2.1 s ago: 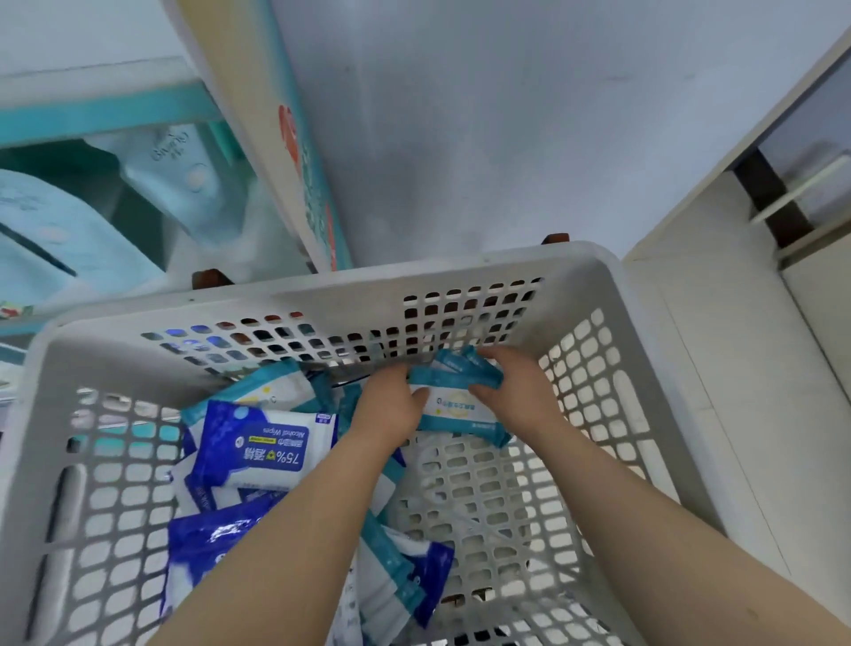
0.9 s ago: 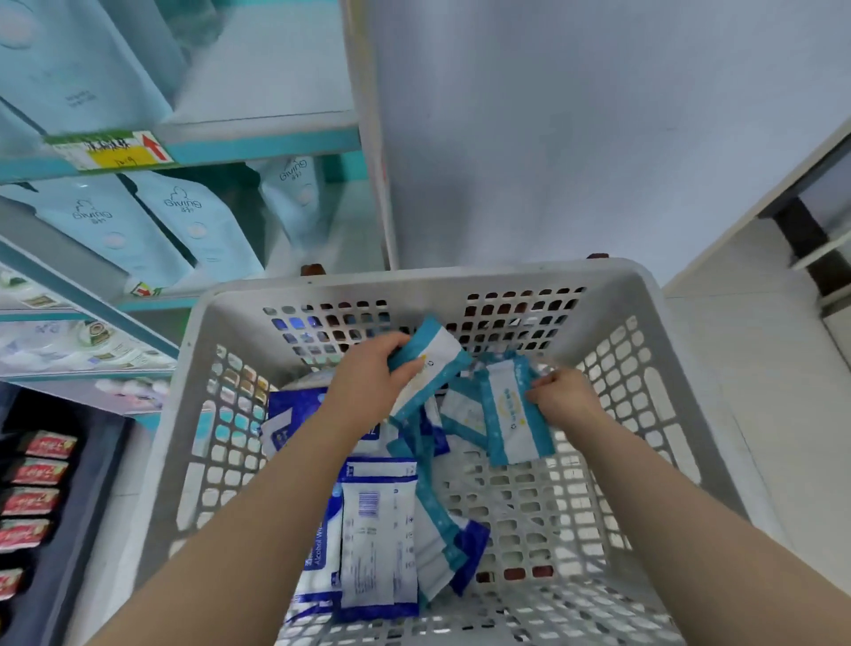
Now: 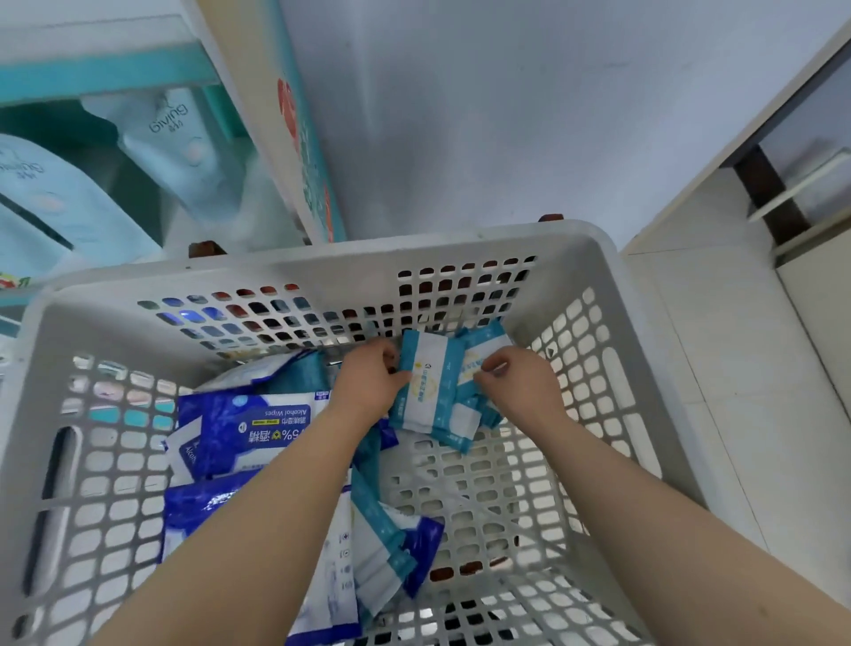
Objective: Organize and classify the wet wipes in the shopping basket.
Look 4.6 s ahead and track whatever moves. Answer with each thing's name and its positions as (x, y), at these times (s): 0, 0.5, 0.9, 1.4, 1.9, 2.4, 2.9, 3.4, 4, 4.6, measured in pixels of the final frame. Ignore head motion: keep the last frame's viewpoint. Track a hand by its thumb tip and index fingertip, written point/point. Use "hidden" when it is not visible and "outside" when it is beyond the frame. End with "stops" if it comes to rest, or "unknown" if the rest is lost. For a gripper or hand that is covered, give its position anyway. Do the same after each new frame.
blue and white alcohol wipes pack: (332, 573) (302, 577) (319, 562) (329, 525) (281, 550) (385, 528) (524, 546) (551, 597) (551, 597) hidden
blue and white alcohol wipes pack: (197, 519) (231, 579) (233, 568) (261, 466) (208, 459) (280, 445) (412, 473) (405, 462) (459, 526) (465, 526)
blue and white alcohol wipes pack: hidden hidden hidden hidden hidden (380, 426) (452, 454) (455, 446) (512, 521) (516, 525)
blue and white alcohol wipes pack: hidden hidden hidden (166, 569) (129, 598) (180, 602) stops
left hand: (407, 370)/(395, 356) (271, 537)/(262, 474) (216, 540)/(201, 520) (252, 453)/(229, 418) (200, 444)/(184, 393) (269, 420)/(248, 378) (411, 453)/(395, 413) (406, 444)/(389, 408) (455, 492)/(434, 493) (302, 539)/(286, 463)
right hand: (478, 374)/(484, 370) (309, 548)/(325, 483) (342, 504)/(355, 486) (366, 470)/(377, 443) (339, 473)/(337, 459) (427, 428)/(423, 415) (514, 473)/(501, 449) (464, 440)/(453, 419) (515, 482)/(518, 478) (388, 528)/(384, 457)

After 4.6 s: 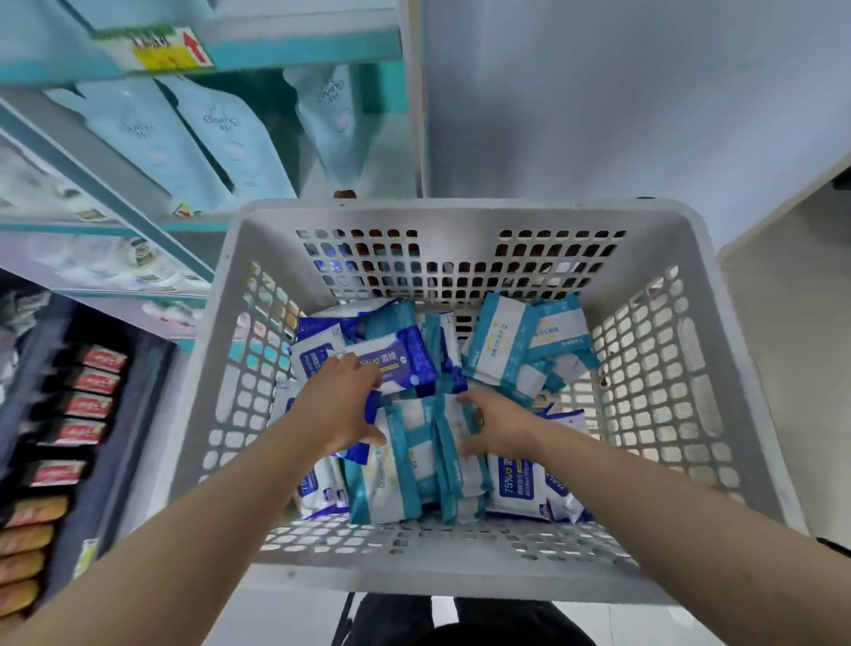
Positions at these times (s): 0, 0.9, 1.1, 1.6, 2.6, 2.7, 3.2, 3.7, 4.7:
teal wet wipes pack: (460, 453) (477, 440) (504, 372) (553, 328) (552, 314) (553, 316) (549, 319) (549, 319) hidden
teal wet wipes pack: (415, 440) (415, 425) (416, 405) (491, 329) (495, 314) (494, 313) (493, 316) (493, 316) hidden
teal wet wipes pack: (382, 480) (382, 480) (382, 480) (382, 480) (382, 480) (382, 480) (382, 480) (422, 458) (481, 326)
teal wet wipes pack: hidden hidden hidden (408, 416) (408, 416) (408, 416) (408, 416) (426, 405) (557, 313)
left hand: (389, 440)/(380, 381) (388, 421)/(377, 416) (394, 365)/(395, 355) (458, 337)/(449, 318) (469, 314)/(449, 303) (455, 324)/(441, 309) (387, 409)/(384, 371) (402, 423)/(386, 396) (462, 331)/(450, 322)
right hand: (455, 451)/(455, 398) (474, 418)/(480, 399) (518, 357)/(526, 353) (554, 332)/(561, 327) (537, 326)/(558, 305) (534, 330)/(555, 304) (425, 440)/(436, 413) (450, 425)/(451, 410) (574, 321)/(573, 316)

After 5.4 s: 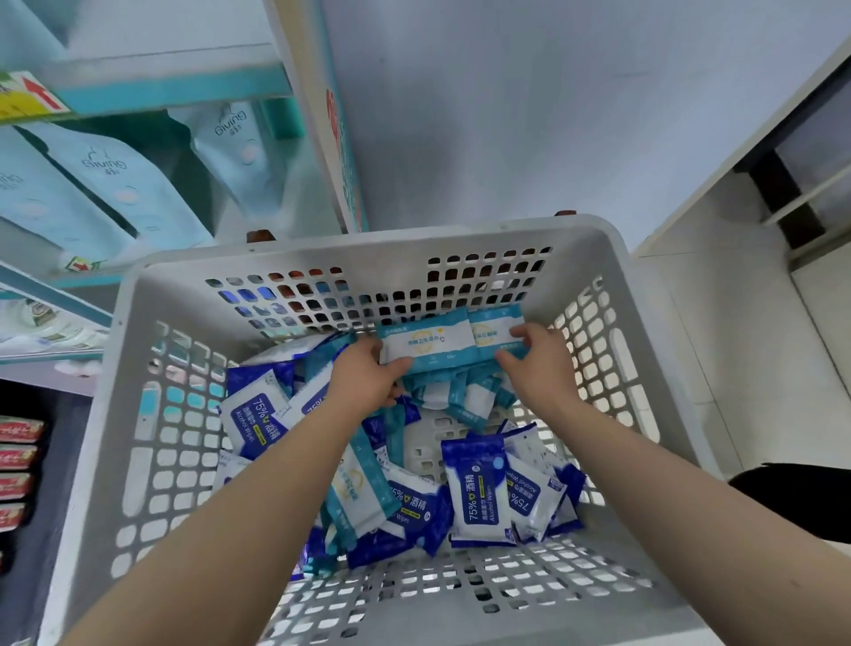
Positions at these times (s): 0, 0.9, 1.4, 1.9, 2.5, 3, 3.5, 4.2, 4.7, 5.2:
blue and white alcohol wipes pack: (308, 397) (317, 417) (370, 435) (389, 425) (536, 493) (547, 502) stops
blue and white alcohol wipes pack: hidden (268, 488) (288, 431) (282, 424) (436, 488) (467, 488) (471, 497) (478, 492) hidden hidden
blue and white alcohol wipes pack: hidden hidden hidden hidden hidden hidden hidden (410, 417) (469, 490) (455, 502)
left hand: (407, 358)/(384, 343) (265, 460)/(262, 452) (300, 432)/(263, 402) (296, 428)/(269, 382) (439, 479)/(440, 454) (466, 483)/(439, 439) (404, 471)/(397, 463) (380, 413)/(375, 413) (446, 475)/(445, 448) (319, 385)/(305, 373)
right hand: (502, 346)/(514, 327) (345, 402)/(345, 393) (390, 414)/(388, 406) (410, 413)/(408, 403) (542, 453)/(514, 447) (489, 438)/(484, 409) (488, 466)/(474, 447) (509, 457)/(488, 442) (495, 459)/(483, 446) (403, 388)/(403, 375)

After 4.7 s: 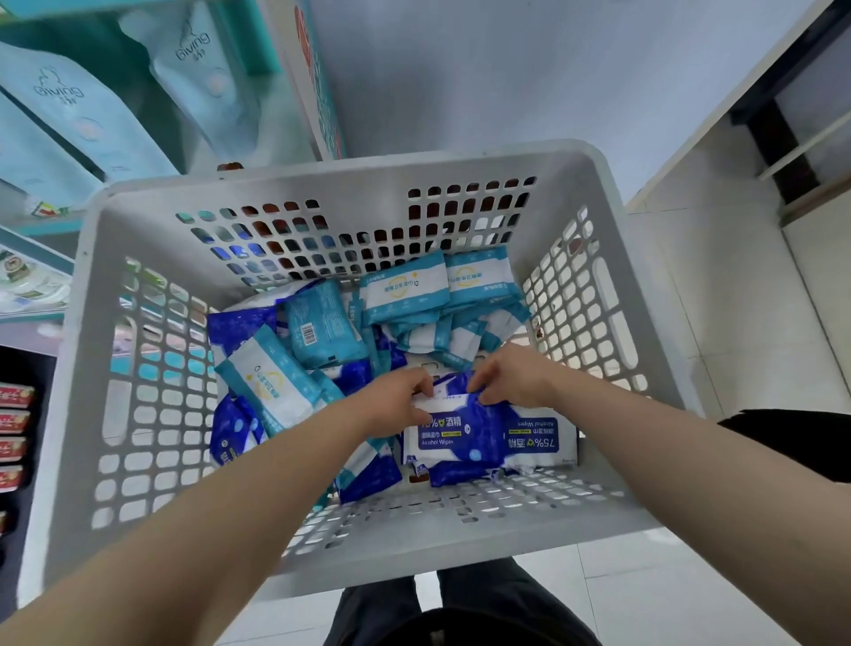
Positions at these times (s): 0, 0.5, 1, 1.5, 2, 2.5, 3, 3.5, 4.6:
blue and white alcohol wipes pack: (455, 429) (430, 440) stops
teal wet wipes pack: (323, 324) (323, 324) (315, 323) (376, 303) (474, 282) (482, 280) (462, 284) (435, 286) (423, 283)
teal wet wipes pack: (270, 381) (273, 381) (276, 380) (289, 391) (355, 306) (413, 286) (399, 290) (377, 287) hidden
left hand: (432, 414)/(431, 389) (301, 327)/(288, 317) (284, 391)/(246, 336) (292, 387)/(263, 342) (360, 302)/(319, 288) (394, 296)/(374, 277) (386, 291)/(366, 283) (389, 303)/(360, 280) (253, 346)/(249, 335)
right hand: (480, 396)/(468, 386) (387, 328)/(387, 316) (330, 336)/(352, 337) (400, 312)/(401, 312) (481, 311)/(484, 299) (496, 293)/(501, 296) (471, 279)/(474, 289) (436, 292)/(458, 320) (294, 300)/(287, 293)

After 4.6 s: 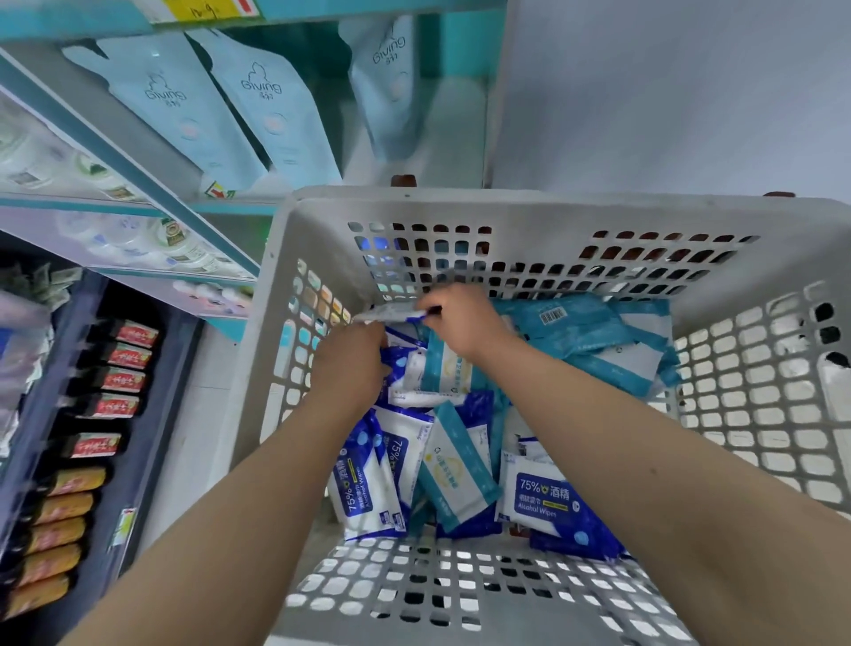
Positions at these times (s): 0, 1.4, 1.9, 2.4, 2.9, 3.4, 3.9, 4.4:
blue and white alcohol wipes pack: (395, 366) (658, 552) hidden hidden hidden hidden hidden hidden
blue and white alcohol wipes pack: (392, 316) (616, 468) (626, 465) (626, 465) hidden hidden hidden hidden
blue and white alcohol wipes pack: (359, 480) (359, 480) (364, 508) (373, 513) (592, 544) (638, 544) (606, 547) (523, 528)
blue and white alcohol wipes pack: (403, 453) (403, 453) (403, 453) (407, 457) (649, 495) (696, 530) (679, 528) (657, 518)
left hand: (381, 357)/(377, 345) (589, 489)/(567, 447) (343, 462)/(361, 419) (368, 458)/(369, 430) (530, 465)/(505, 437) (591, 493)/(561, 461) (574, 514)/(551, 477) (454, 420)/(425, 391)
right hand: (428, 317)/(420, 308) (634, 479)/(624, 469) (437, 460)/(432, 440) (407, 438)/(412, 432) (657, 437)/(649, 445) (677, 465)/(670, 457) (630, 459)/(617, 450) (527, 429)/(518, 409)

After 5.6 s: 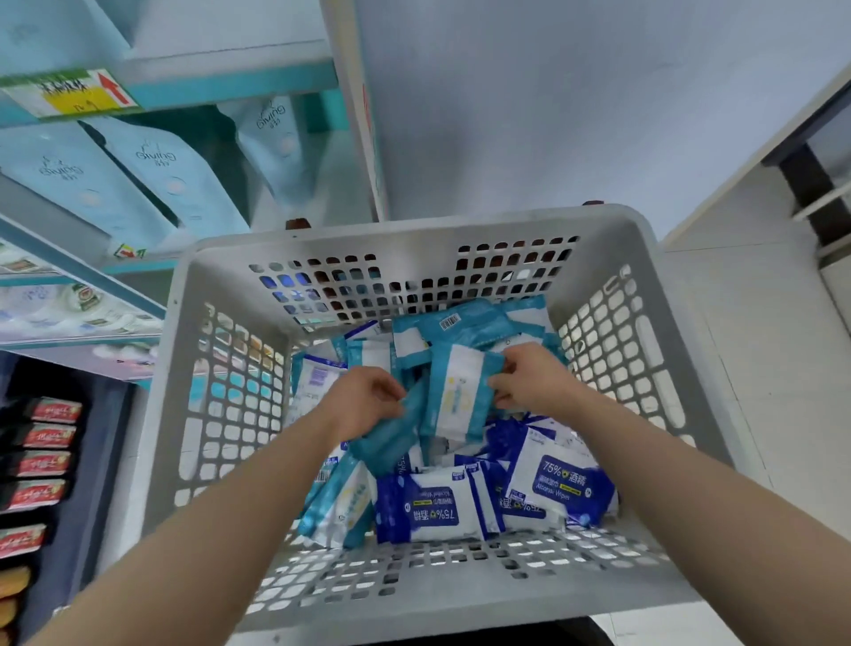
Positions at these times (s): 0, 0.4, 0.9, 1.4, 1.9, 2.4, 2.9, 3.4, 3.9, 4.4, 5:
teal wet wipes pack: (459, 390) (516, 318) (512, 310) hidden hidden hidden hidden hidden hidden hidden hidden
teal wet wipes pack: (391, 433) (419, 351) (443, 343) (485, 335) (502, 313) stops
blue and white alcohol wipes pack: hidden (386, 421) (386, 421) (386, 421) (386, 421) (371, 427) (381, 372) (444, 473) (482, 500) stops
blue and white alcohol wipes pack: hidden (397, 457) (397, 457) (397, 457) (397, 457) (389, 463) (434, 444) (464, 523) (415, 506) stops
teal wet wipes pack: (372, 354) (372, 354) (372, 354) (372, 354) (372, 354) (372, 354) (372, 354) (372, 354) (372, 354) (374, 387) (356, 376)
teal wet wipes pack: (343, 503) (343, 503) (343, 503) (343, 503) (343, 503) (343, 503) (343, 503) (343, 503) (343, 503) (347, 501) (313, 417)
left hand: (402, 410)/(402, 400) (401, 328)/(405, 328) (442, 330)/(424, 323) (469, 337)/(470, 311) (379, 418)/(372, 405) (350, 435)/(337, 399) (355, 390)/(341, 367) (401, 473)/(409, 458) (386, 436)/(373, 428) (347, 475)/(342, 465) (281, 395)/(281, 392)
right hand: (493, 382)/(488, 381) (548, 340)/(541, 332) (497, 320)/(503, 353) (520, 326)/(528, 323) (479, 351)/(478, 341) (405, 459)/(403, 450) (461, 433)/(446, 379) (497, 442)/(487, 422) (456, 430)/(448, 416) (392, 409)/(418, 389) (357, 399)/(364, 399)

